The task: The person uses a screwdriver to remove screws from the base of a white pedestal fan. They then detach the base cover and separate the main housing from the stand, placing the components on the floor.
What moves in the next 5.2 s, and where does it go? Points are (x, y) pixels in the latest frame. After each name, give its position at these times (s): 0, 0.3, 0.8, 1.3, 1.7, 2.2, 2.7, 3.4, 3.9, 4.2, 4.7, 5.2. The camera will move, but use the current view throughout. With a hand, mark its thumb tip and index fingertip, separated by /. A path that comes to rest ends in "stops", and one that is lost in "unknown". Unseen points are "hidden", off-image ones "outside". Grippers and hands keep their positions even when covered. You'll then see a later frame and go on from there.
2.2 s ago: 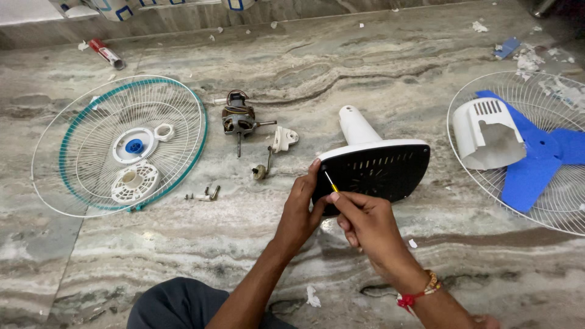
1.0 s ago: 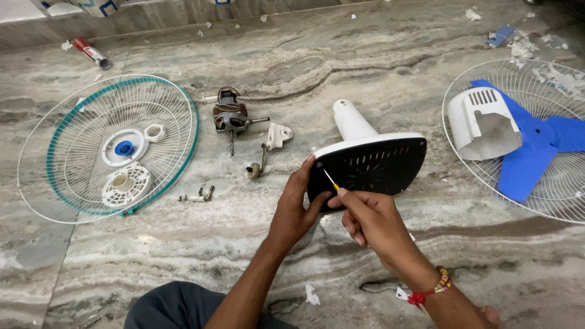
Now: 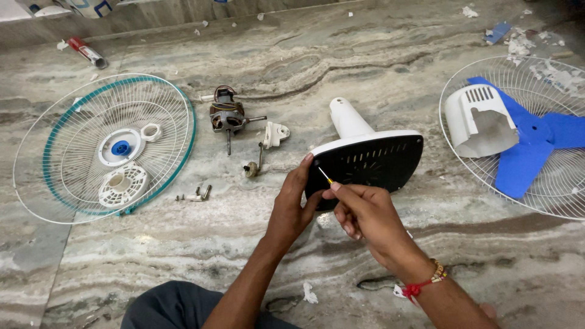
left hand: (324, 193)/(310, 153) (323, 193)/(312, 154) (324, 193)/(310, 153) (323, 190)/(307, 155) (319, 187)/(301, 152) stops
right hand: (337, 185)/(325, 201) (338, 185)/(327, 198) (334, 198)/(344, 186) (333, 200)/(338, 192) (335, 195)/(338, 192) (335, 193)/(335, 197) (336, 191)/(335, 195) (336, 189)/(335, 195) (340, 185)/(335, 196) (332, 194)/(328, 207) (331, 189)/(324, 201) (331, 189)/(323, 203)

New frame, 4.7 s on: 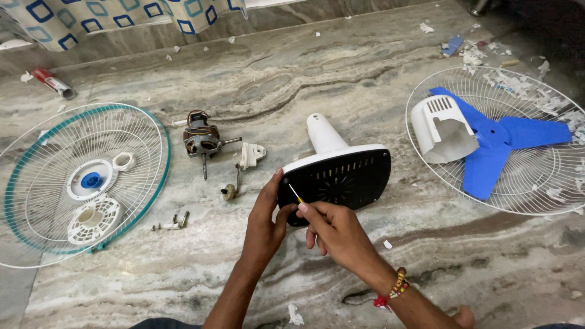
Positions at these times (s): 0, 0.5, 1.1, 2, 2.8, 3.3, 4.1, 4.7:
right hand: (304, 208)/(299, 220) (304, 207)/(298, 221) (302, 207)/(293, 224) (302, 211)/(306, 212) (304, 203)/(294, 223) (302, 213)/(304, 214) (301, 214)/(311, 213) (301, 212)/(313, 212)

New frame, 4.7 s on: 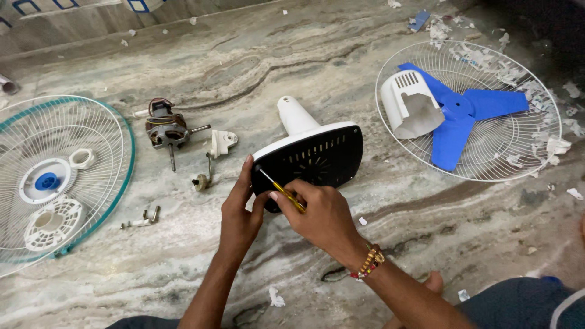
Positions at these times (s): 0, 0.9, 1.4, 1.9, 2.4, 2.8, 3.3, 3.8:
right hand: (275, 197)/(287, 196) (286, 191)/(284, 206) (286, 188)/(279, 208) (280, 194)/(284, 189) (286, 196)/(290, 202) (286, 191)/(286, 203) (284, 186)/(282, 209) (289, 182)/(274, 205)

